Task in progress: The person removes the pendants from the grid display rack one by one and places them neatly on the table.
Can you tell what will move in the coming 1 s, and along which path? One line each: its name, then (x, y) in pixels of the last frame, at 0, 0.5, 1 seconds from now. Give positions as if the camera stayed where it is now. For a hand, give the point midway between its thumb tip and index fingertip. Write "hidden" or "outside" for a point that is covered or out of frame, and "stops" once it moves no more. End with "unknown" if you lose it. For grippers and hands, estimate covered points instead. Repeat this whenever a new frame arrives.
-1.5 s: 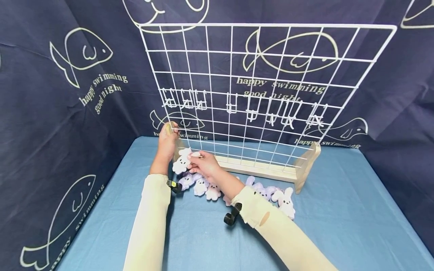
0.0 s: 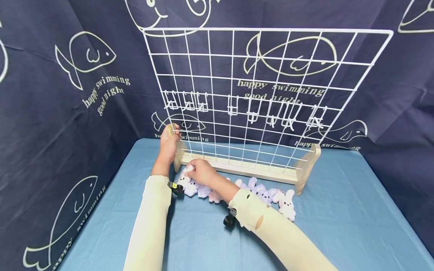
right hand: (189, 172) (190, 170) (196, 163)

